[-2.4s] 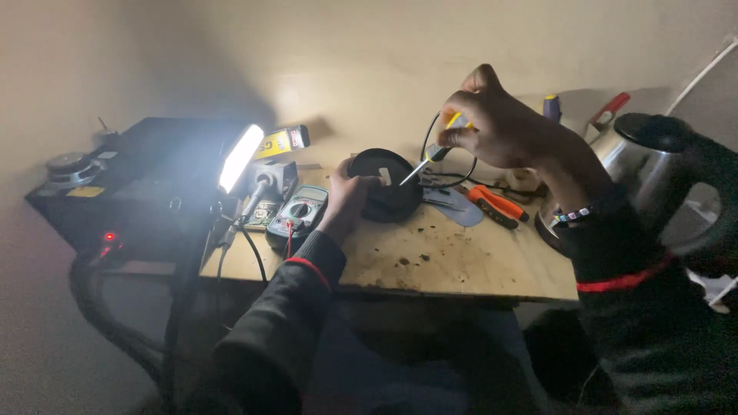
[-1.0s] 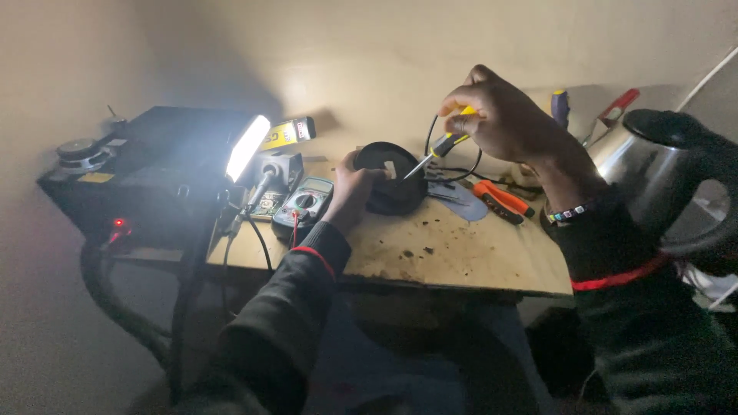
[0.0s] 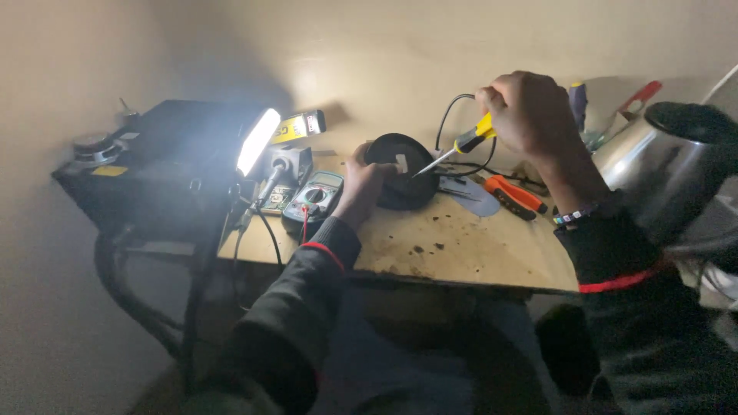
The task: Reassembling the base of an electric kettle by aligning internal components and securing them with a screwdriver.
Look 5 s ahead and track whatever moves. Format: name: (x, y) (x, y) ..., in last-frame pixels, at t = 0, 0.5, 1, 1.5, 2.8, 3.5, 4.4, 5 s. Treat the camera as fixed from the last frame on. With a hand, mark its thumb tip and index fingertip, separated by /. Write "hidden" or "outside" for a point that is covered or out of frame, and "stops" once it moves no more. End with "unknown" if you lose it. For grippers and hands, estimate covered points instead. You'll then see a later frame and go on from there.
yellow and black screwdriver: (466, 142) (467, 138) (460, 140) (453, 144) (476, 206) (497, 209) stops
right hand: (485, 92)/(491, 113) (458, 109)/(473, 109) (454, 136)/(460, 113) (470, 138)/(458, 129) (495, 216)/(488, 204) (432, 198)/(429, 196) (399, 159)/(398, 158) (403, 157)/(407, 155)

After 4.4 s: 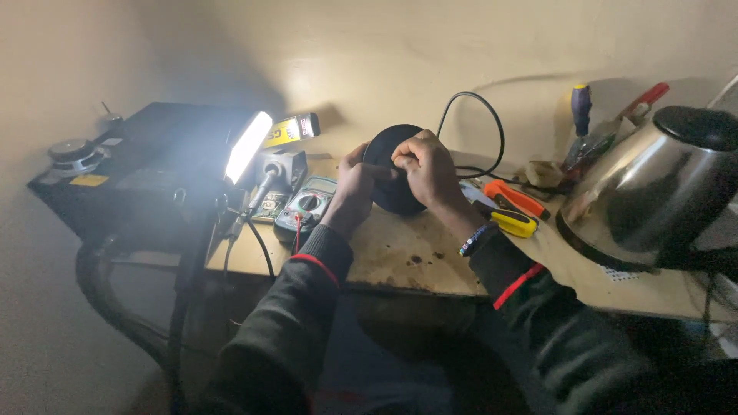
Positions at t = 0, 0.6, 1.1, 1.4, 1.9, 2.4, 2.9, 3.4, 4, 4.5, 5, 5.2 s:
yellow and black screwdriver: (489, 213) (489, 213) (475, 210) (483, 188) (454, 144) (435, 149) (415, 157) (417, 130) (415, 129) (398, 135) (417, 135) (412, 137)
right hand: (398, 159)/(396, 158) (402, 157)/(405, 155) (501, 221)/(488, 205) (507, 192)/(507, 178) (503, 123)/(523, 113) (484, 131)/(502, 120) (457, 124)/(480, 122) (443, 102)/(475, 76) (442, 73)/(457, 73) (445, 130)/(436, 74) (451, 91)/(447, 86) (448, 122)/(434, 87)

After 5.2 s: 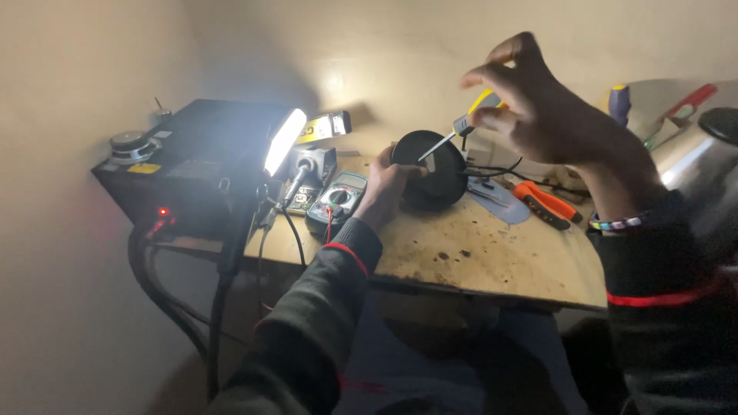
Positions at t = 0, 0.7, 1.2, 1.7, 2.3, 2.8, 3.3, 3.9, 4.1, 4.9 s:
round black kettle base with cord: (429, 171) (426, 169) (428, 172) (427, 170) (428, 169) (427, 171) (428, 171) (428, 169) (428, 171) (418, 144)
yellow and black screwdriver: (464, 124) (465, 123) (461, 126) (458, 129) (469, 124) (471, 125) (464, 127) (471, 122) (470, 121) (547, 204)
left hand: (423, 172)/(415, 152) (421, 172)/(413, 149) (423, 173)/(414, 151) (421, 173)/(414, 150) (424, 172)/(416, 150) (423, 172)/(416, 151) (423, 173)/(415, 150) (423, 171)/(416, 149) (422, 172)/(415, 151) (387, 133)/(399, 127)
right hand: (478, 122)/(465, 87) (485, 121)/(466, 92) (466, 90)/(477, 80) (466, 134)/(464, 88) (488, 76)/(493, 85) (474, 105)/(493, 83) (485, 122)/(464, 93) (491, 111)/(477, 83) (475, 99)/(486, 86) (595, 209)/(606, 193)

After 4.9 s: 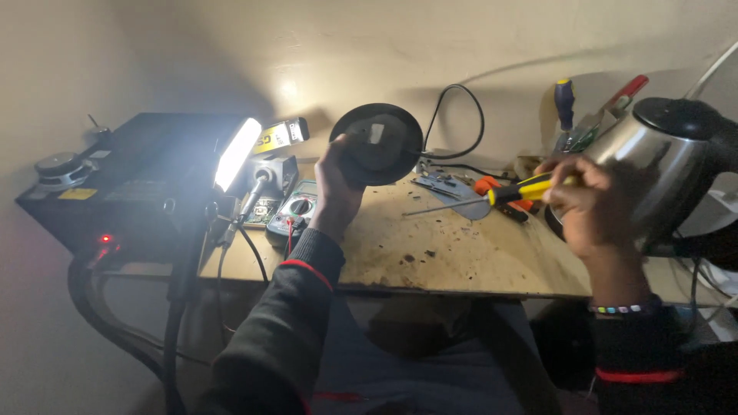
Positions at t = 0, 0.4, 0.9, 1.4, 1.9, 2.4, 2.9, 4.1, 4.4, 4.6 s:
round black kettle base with cord: (377, 144) (372, 150) (387, 130) (419, 125) (418, 137) (422, 144) (419, 162) (412, 159) (404, 155) (403, 152)
yellow and black screwdriver: (503, 196) (477, 203) stops
left hand: (344, 136)/(357, 129) (311, 122)/(364, 122) (373, 141)/(381, 131) (394, 148)/(392, 140) (402, 154)/(393, 147) (409, 159)/(399, 154) (415, 168)/(402, 167) (400, 149)/(396, 155) (390, 140)/(391, 153) (389, 137)/(389, 150)
right hand: (549, 197)/(558, 182) (499, 192)/(502, 171) (394, 189)/(412, 150) (432, 141)/(439, 138) (429, 139)/(436, 132) (429, 148)/(438, 135) (422, 147)/(433, 146) (456, 130)/(449, 146) (469, 142)/(465, 150) (478, 142)/(474, 145)

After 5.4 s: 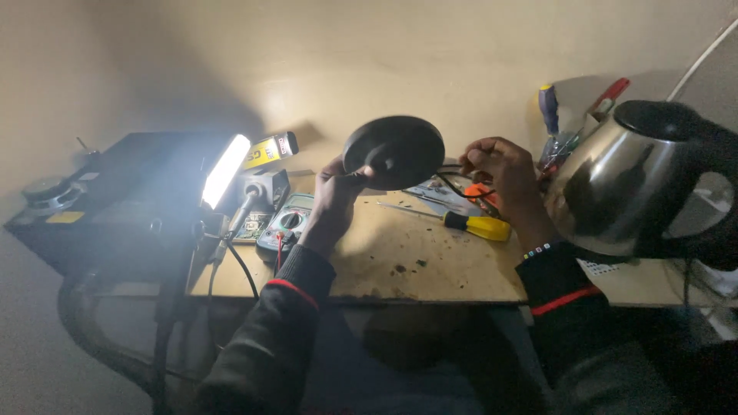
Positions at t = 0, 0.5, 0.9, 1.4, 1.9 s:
round black kettle base with cord: (393, 153) (420, 211) (416, 221) stops
left hand: (381, 166)/(372, 155) (391, 198)/(398, 190) (388, 200)/(397, 187) (388, 178)/(390, 182) (388, 169)/(390, 189)
right hand: (469, 152)/(467, 150) (445, 176)/(445, 182) (438, 193)/(436, 187) (438, 193)/(439, 183) (436, 190)/(438, 181)

